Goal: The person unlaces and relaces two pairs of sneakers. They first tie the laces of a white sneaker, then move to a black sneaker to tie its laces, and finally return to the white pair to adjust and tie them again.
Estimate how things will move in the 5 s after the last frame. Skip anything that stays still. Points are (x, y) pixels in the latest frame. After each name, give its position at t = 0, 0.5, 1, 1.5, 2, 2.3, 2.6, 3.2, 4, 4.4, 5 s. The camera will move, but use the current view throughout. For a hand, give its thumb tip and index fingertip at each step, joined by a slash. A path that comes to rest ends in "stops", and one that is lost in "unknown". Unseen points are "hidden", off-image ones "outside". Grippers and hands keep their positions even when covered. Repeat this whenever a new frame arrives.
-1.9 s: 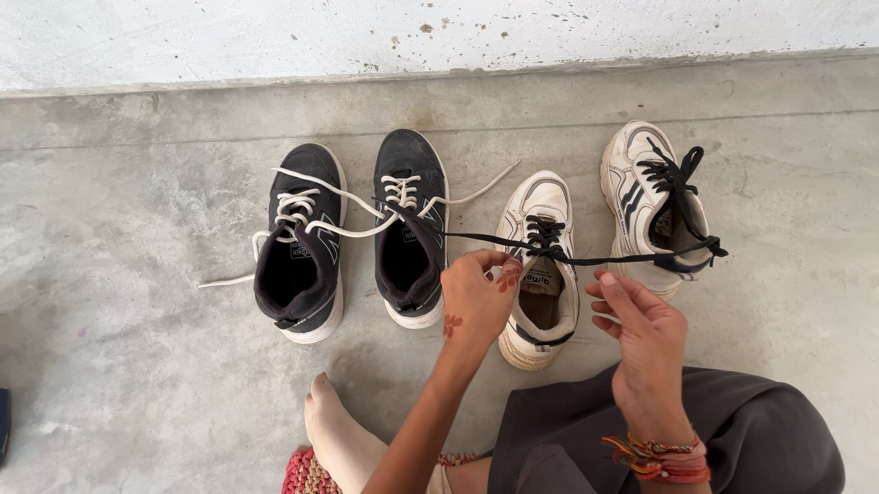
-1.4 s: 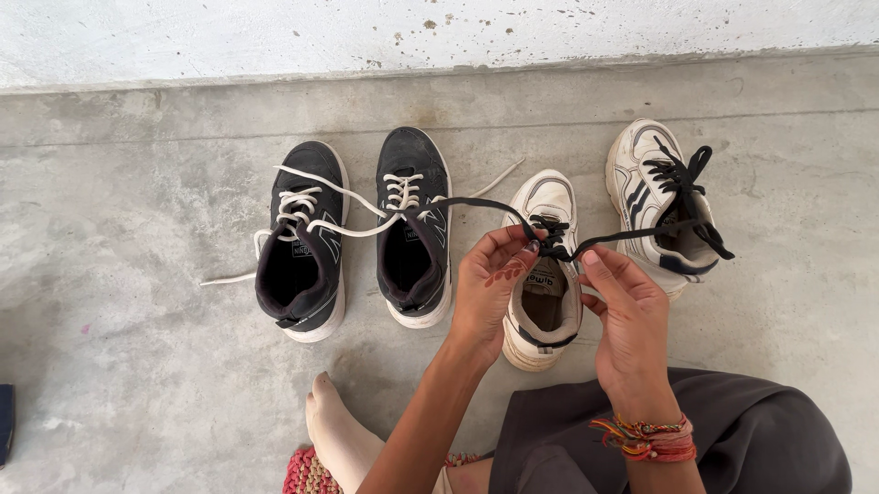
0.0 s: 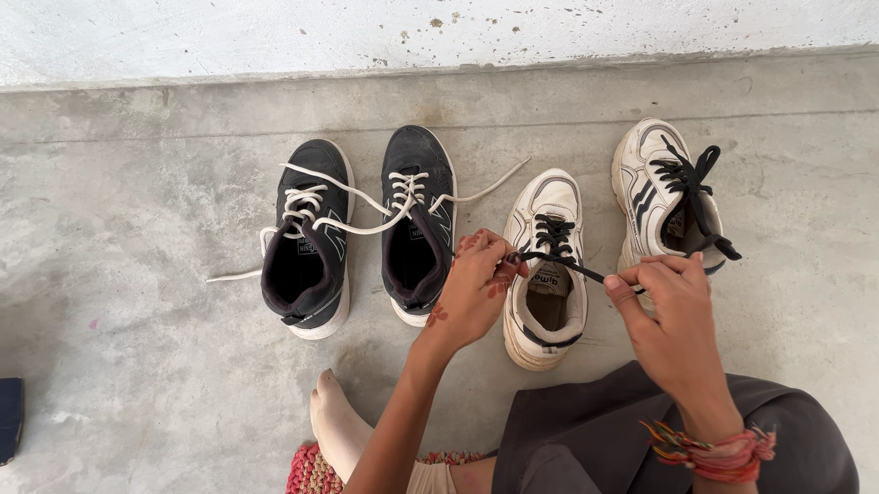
left hand: (511, 267)/(520, 273) (533, 250)/(555, 243) (531, 246)/(542, 230) (539, 244)/(543, 228) (563, 240)/(567, 222) (562, 244)/(566, 228) (537, 263)/(539, 221) (518, 269)/(532, 217) (552, 259)/(547, 238) (566, 269)/(551, 230) (561, 249)/(569, 237)
right hand: (605, 281)/(613, 284) (626, 274)/(609, 281) (620, 237)/(601, 239) (583, 245)/(572, 223) (553, 261)/(542, 237) (558, 246)/(543, 247) (568, 240)/(557, 235) (578, 242)/(570, 223) (578, 263)/(571, 246) (582, 260)/(578, 244) (579, 273)/(576, 259)

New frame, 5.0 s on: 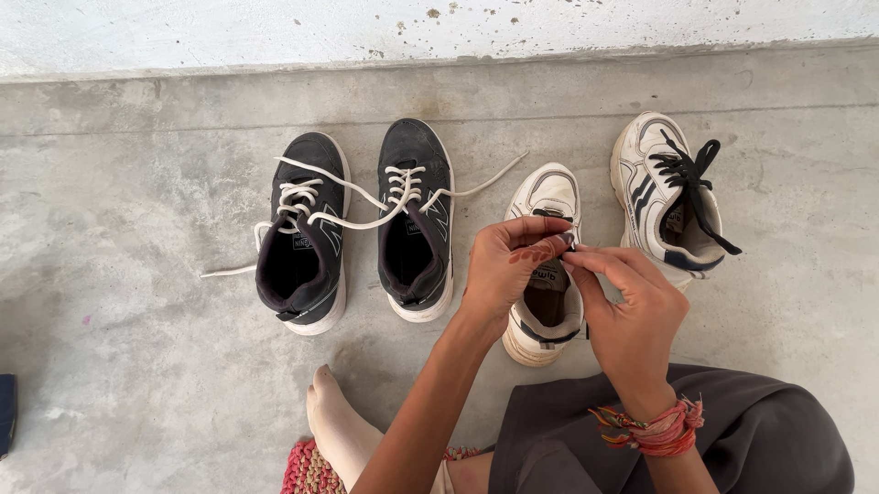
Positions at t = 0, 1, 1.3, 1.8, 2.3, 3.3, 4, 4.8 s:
white sneaker with black laces: (544, 265) (543, 264) (541, 264) (542, 264) (542, 263) (542, 251) (565, 205) (568, 201)
left hand: (557, 241)/(565, 229) (522, 215)/(522, 201) (514, 217)/(514, 203) (511, 215)/(511, 203) (526, 223)/(518, 203) (524, 292)/(508, 235) (562, 234)/(537, 194) (572, 240)/(542, 201)
right hand: (574, 265)/(572, 251) (583, 288)/(604, 293) (590, 293)/(619, 298) (592, 297)/(624, 306) (613, 298)/(635, 282) (570, 295)/(577, 271) (602, 225)/(595, 218) (590, 236)/(601, 217)

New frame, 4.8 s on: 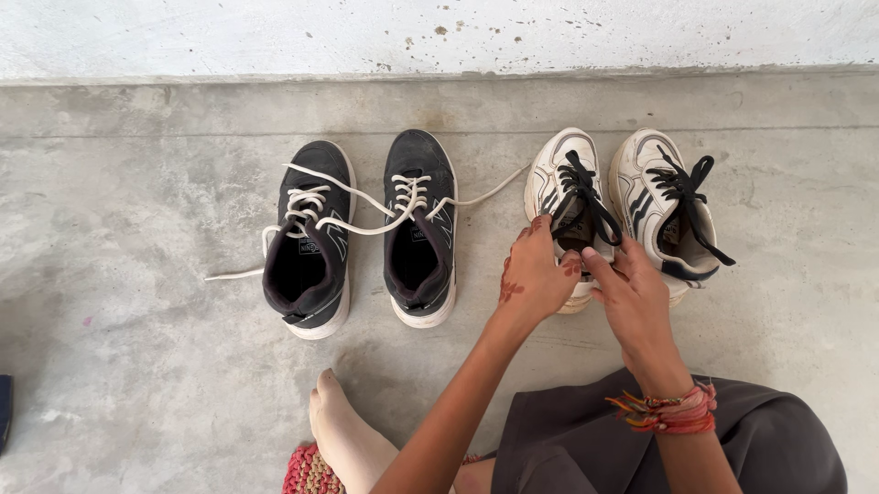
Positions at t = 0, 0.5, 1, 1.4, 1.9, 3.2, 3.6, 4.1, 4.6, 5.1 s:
black sneaker with white laces: (420, 228) (420, 228) (420, 228) (420, 228) (414, 228) (428, 269) (425, 267) (421, 264) (419, 264) (408, 268)
left hand: (572, 255)/(544, 217) (508, 225)/(498, 202) (397, 221)/(385, 204) (382, 232)/(367, 214) (397, 243)/(384, 228) (371, 234)/(368, 224) (204, 249)/(203, 252) (396, 240)/(375, 242) (409, 235)/(408, 214) (411, 253)/(423, 214)
right hand: (590, 251)/(600, 234) (577, 250)/(611, 211) (487, 249)/(506, 210) (417, 265)/(442, 230) (428, 272)/(451, 239) (454, 318)/(467, 261) (446, 325)/(440, 256) (440, 320)/(432, 254) (435, 283)/(452, 231) (418, 266)/(415, 262)

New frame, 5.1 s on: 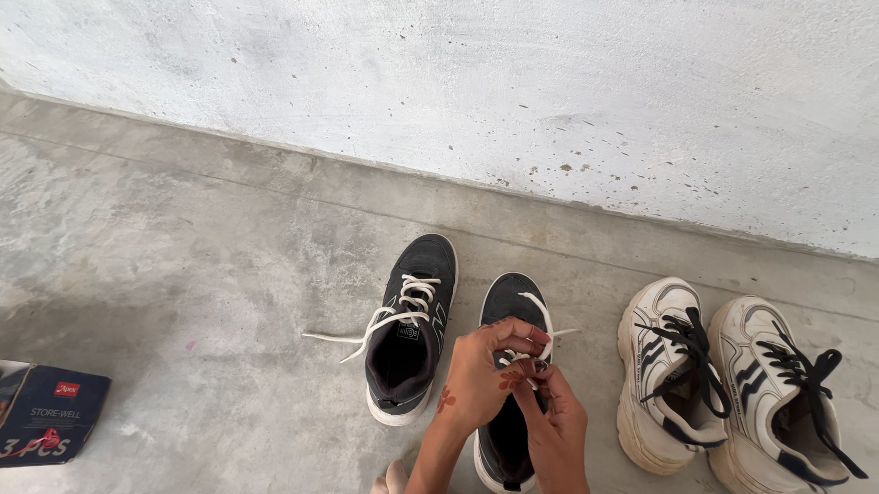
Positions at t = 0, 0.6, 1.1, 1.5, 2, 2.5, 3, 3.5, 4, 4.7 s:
left hand: (523, 371)/(544, 338) (519, 380)/(516, 378) (520, 380)/(510, 366) (520, 367)/(514, 370) (491, 339)/(509, 342) (427, 313)/(445, 311) (403, 319)/(422, 327) (394, 323)/(411, 333) (388, 318)/(371, 326) (499, 365)/(498, 360)
right hand: (517, 381)/(513, 374) (538, 380)/(532, 365) (540, 380)/(536, 370) (534, 382)/(534, 369) (542, 382)/(538, 373) (609, 380)/(595, 377) (629, 383)/(617, 387) (637, 385)/(628, 391) (631, 384)/(625, 396) (604, 386)/(587, 449)

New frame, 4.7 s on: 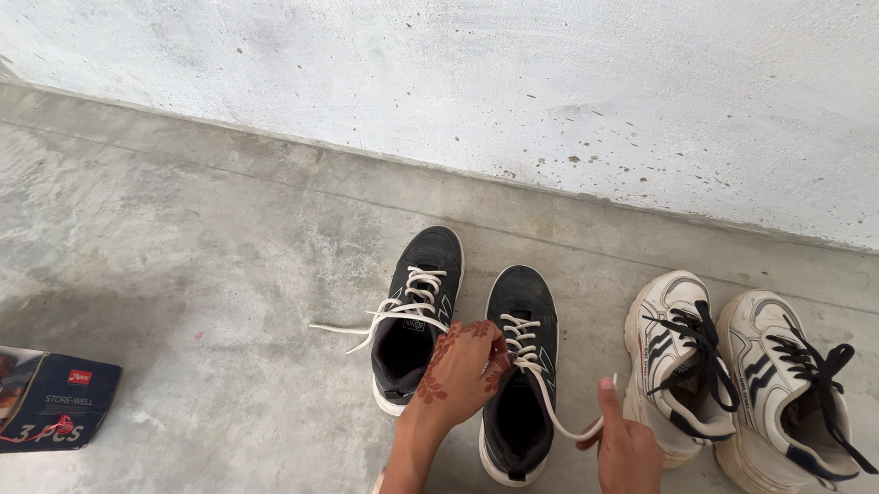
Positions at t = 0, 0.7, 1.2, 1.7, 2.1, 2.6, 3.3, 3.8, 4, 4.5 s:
left hand: (502, 360)/(500, 356) (513, 385)/(511, 363) (488, 367)/(491, 378) (501, 348)/(516, 364) (504, 347)/(516, 333) (505, 356)/(517, 336) (503, 359)/(517, 336) (509, 354)/(518, 342) (516, 358)/(515, 351) (523, 357)/(514, 320)
right hand: (608, 382)/(590, 444) (554, 390)/(557, 372) (559, 389)/(554, 392) (599, 375)/(563, 369) (584, 364)/(560, 369) (590, 350)/(567, 356) (557, 350)/(549, 339) (547, 351)/(538, 342) (542, 354)/(541, 339) (539, 357)/(534, 344)

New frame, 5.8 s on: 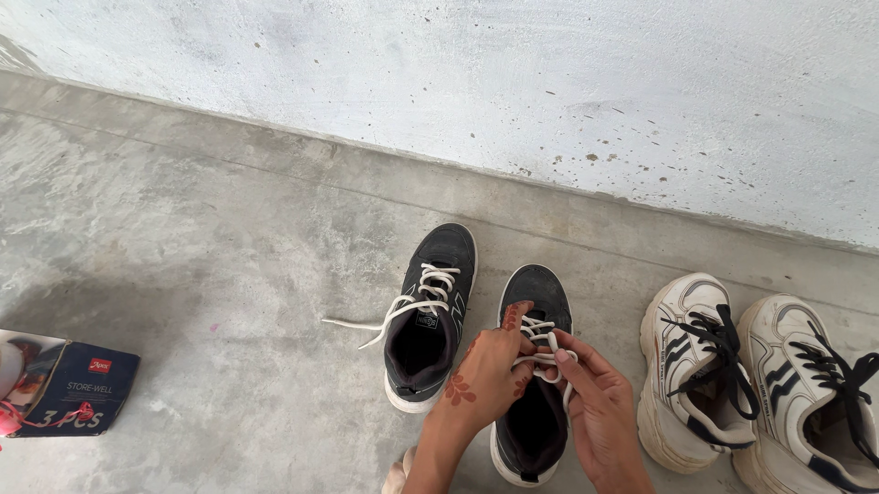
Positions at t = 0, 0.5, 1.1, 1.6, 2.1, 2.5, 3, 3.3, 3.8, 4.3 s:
left hand: (530, 366)/(534, 303) (519, 354)/(536, 322) (543, 380)/(548, 345) (529, 358)/(534, 345) (541, 370)/(538, 337) (529, 357)/(543, 341) (529, 357)/(545, 345) (525, 355)/(538, 334) (507, 333)/(489, 323) (523, 333)/(512, 325)
right hand: (564, 359)/(553, 339) (560, 362)/(550, 346) (562, 364)/(555, 350) (556, 371)/(549, 355) (560, 367)/(554, 349) (559, 370)/(564, 360) (552, 375)/(556, 363) (546, 378)/(554, 370) (554, 380)/(568, 386) (554, 385)/(570, 384)

